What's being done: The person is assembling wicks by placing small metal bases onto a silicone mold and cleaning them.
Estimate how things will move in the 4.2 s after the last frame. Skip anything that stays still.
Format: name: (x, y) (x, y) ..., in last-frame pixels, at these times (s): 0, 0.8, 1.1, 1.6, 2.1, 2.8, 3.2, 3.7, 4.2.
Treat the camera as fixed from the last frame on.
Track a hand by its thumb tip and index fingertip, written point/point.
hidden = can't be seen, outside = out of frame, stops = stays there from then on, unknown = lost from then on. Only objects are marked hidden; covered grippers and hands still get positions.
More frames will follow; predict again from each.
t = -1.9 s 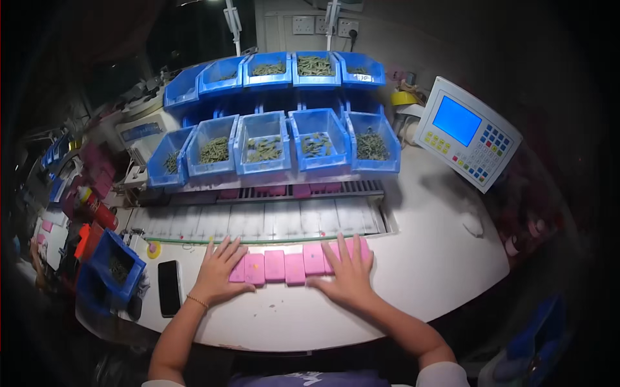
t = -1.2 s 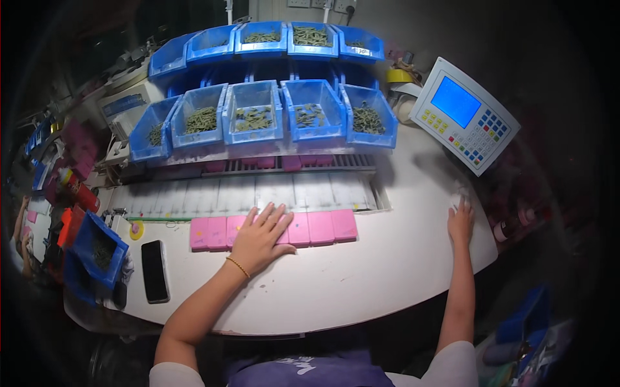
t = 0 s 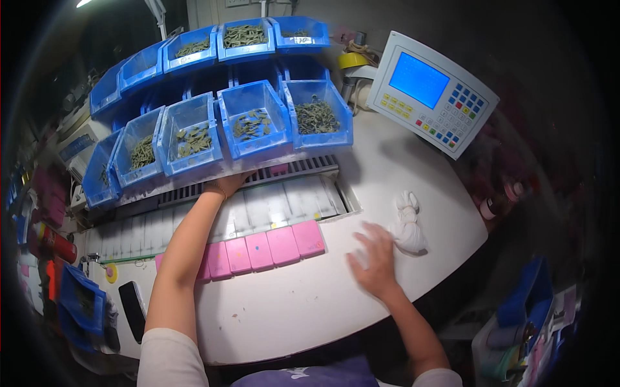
pink silicone mold: hidden (257, 328) (220, 321) (243, 317) (259, 327) (259, 329) (252, 331) (244, 331) (242, 328)
left hand: (255, 172)/(253, 152) (250, 342)/(263, 310) (239, 335)/(221, 305) (264, 327)/(239, 304) (270, 335)/(249, 313) (268, 342)/(250, 318) (258, 339)/(245, 325) (244, 333)/(238, 325) (243, 324)/(238, 319)
right hand: (354, 255)/(362, 233) (291, 330)/(297, 289) (257, 361)/(241, 345) (273, 373)/(273, 367) (255, 341)/(252, 307) (261, 329)/(254, 299) (258, 333)/(251, 301) (252, 333)/(250, 301) (253, 332)/(249, 300)

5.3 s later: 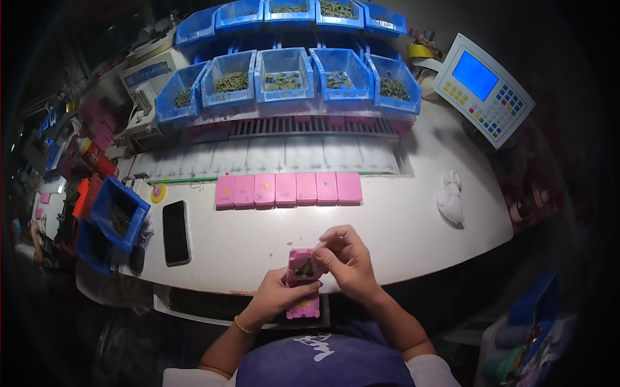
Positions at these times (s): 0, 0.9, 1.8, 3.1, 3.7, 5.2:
green wax double-ring casting: (305, 266) (310, 260) (319, 257) (336, 244) stops
left hand: (317, 288)/(318, 274) (305, 279)/(297, 273) (303, 284)/(298, 279) (307, 275)/(306, 260) (303, 271)/(306, 262) (300, 271)/(295, 263)
right hand: (315, 254)/(317, 240) (319, 276)/(321, 263) (319, 264)/(310, 249) (309, 266)/(306, 258) (312, 273)/(311, 261) (329, 267)/(327, 247)

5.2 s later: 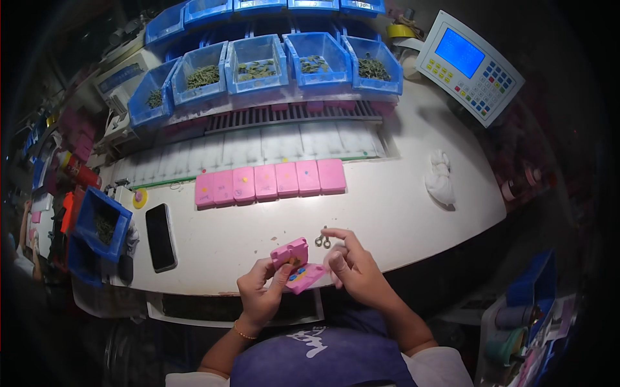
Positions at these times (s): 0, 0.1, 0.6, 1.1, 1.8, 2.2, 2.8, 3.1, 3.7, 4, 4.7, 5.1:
pink silicone mold: (296, 265) (308, 271) (265, 259) (256, 254) (248, 273) (264, 297) (258, 263) (258, 261) (266, 263) (284, 263) (302, 268) (249, 243)
white cloth powder pouch: (440, 180) (440, 180) (440, 180) (344, 222) (324, 243) (295, 238) (403, 206) stops
left hand: (289, 268)/(284, 260) (297, 273)/(291, 266) (218, 228)/(263, 229) (241, 223)/(280, 226) (247, 216)/(289, 222) (258, 227)/(300, 235) (241, 215)/(285, 217) (240, 216)/(283, 217) (254, 228)/(280, 209) (273, 247)/(298, 222) (300, 266)/(298, 251) (255, 242)/(240, 230)
right hand: (319, 262)/(315, 240) (313, 278)/(316, 242) (362, 215)/(371, 194) (356, 253)/(344, 227) (328, 278)/(316, 258) (321, 263)/(294, 257) (307, 289)/(304, 286) (310, 291)/(301, 285) (311, 266)/(306, 265) (312, 265)/(308, 265) (310, 268)/(315, 250) (347, 232)/(338, 217)

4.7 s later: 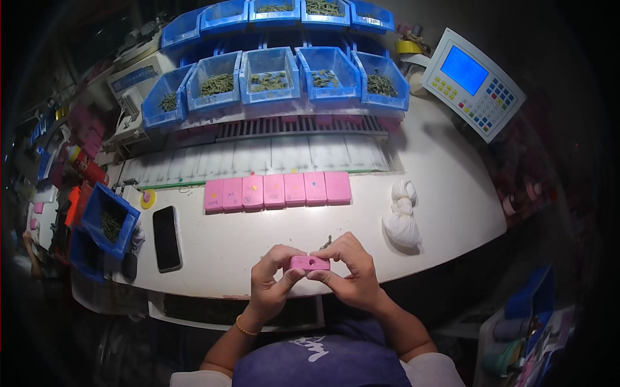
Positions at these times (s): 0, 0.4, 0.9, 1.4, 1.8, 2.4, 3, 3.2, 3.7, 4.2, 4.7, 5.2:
pink silicone mold: (310, 264) (259, 244) (247, 204) (244, 145) (216, 152) stops
green wax double-ring casting: (327, 242) (327, 242) (346, 236) (354, 225) (322, 239) (328, 250) (331, 249) (332, 247) (327, 252) (345, 246) (299, 286) (302, 271)
left hand: (302, 272)/(300, 257) (259, 248)/(245, 236) (255, 223)/(238, 202) (253, 163)/(238, 148) (320, 254)/(325, 250) (314, 263)/(324, 267) (316, 268)/(321, 263) (318, 268)/(323, 263) (317, 268)/(317, 266) (282, 320)/(281, 318) (279, 304)/(278, 292) (296, 284)/(297, 274)
right hand: (312, 274)/(317, 256) (347, 241)/(339, 226) (350, 246)/(351, 243) (351, 239)/(357, 235) (325, 256)/(333, 239) (328, 255)/(315, 259) (325, 260)/(314, 262) (327, 258)/(314, 264) (323, 265)/(313, 262) (341, 254)/(334, 246) (300, 287)/(293, 291) (304, 283)/(294, 287)

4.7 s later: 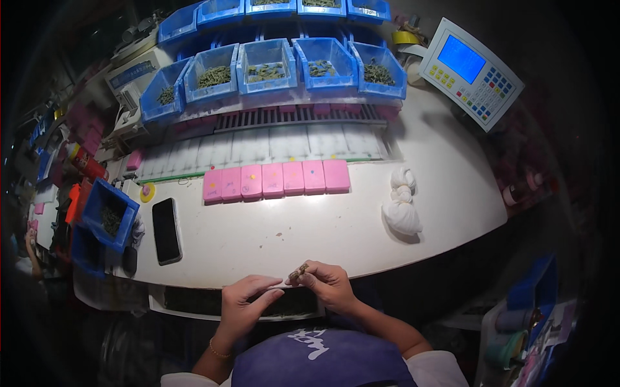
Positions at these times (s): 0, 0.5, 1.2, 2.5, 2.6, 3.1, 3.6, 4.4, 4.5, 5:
pink silicone mold: (336, 176) (336, 176) (338, 173) (311, 262) (312, 265) (314, 266) (317, 271) (310, 263) (309, 260) (306, 259)
green wax double-ring casting: (298, 274) (303, 260) hidden (367, 204) stops
left hand: (279, 293)/(279, 281) (297, 273)/(297, 263) (308, 284)/(314, 289) (320, 274)/(307, 242) (324, 276)/(308, 246) (320, 277)/(307, 247) (320, 281)/(313, 248) (317, 276)/(306, 244) (316, 275)/(304, 244) (311, 276)/(297, 241)
right hand: (301, 276)/(293, 281) (304, 271)/(294, 276) (335, 191)/(341, 153) (312, 259)/(303, 240) (312, 258)/(301, 243) (313, 252)/(301, 249) (318, 255)/(305, 252) (313, 256)/(308, 240) (314, 251)/(312, 232) (312, 262)/(310, 236)

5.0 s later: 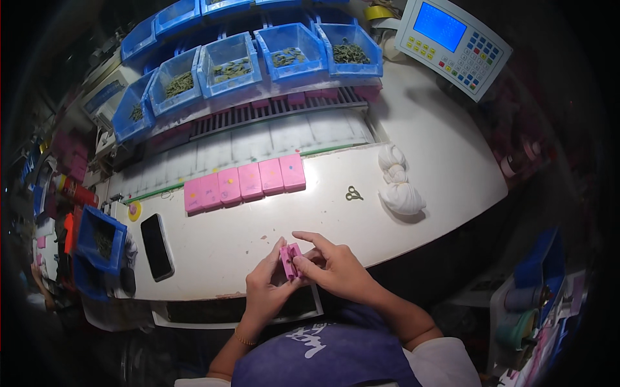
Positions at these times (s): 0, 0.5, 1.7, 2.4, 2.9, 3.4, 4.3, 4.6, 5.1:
pink silicone mold: (292, 261) (292, 263) (283, 264) (262, 268) (288, 273) (284, 260) (290, 259) (293, 258) (285, 264)
green wax double-ring casting: hidden hidden hidden (248, 252) (285, 256) (284, 251) (292, 246) (297, 255) (332, 231)
left hand: (302, 276)/(283, 241) (301, 281)/(286, 256) (283, 258)/(277, 255) (211, 241)/(274, 236) (309, 280)/(309, 272) (287, 271)/(280, 262) (300, 268)/(293, 254) (288, 268)/(281, 264) (298, 271)/(287, 258)
right hand: (299, 263)/(296, 235) (298, 266)/(297, 234) (299, 268)/(299, 239) (299, 288)/(298, 257) (294, 238)/(289, 243) (303, 253)/(294, 225) (300, 246)/(296, 233) (309, 250)/(307, 245) (324, 227)/(325, 217)

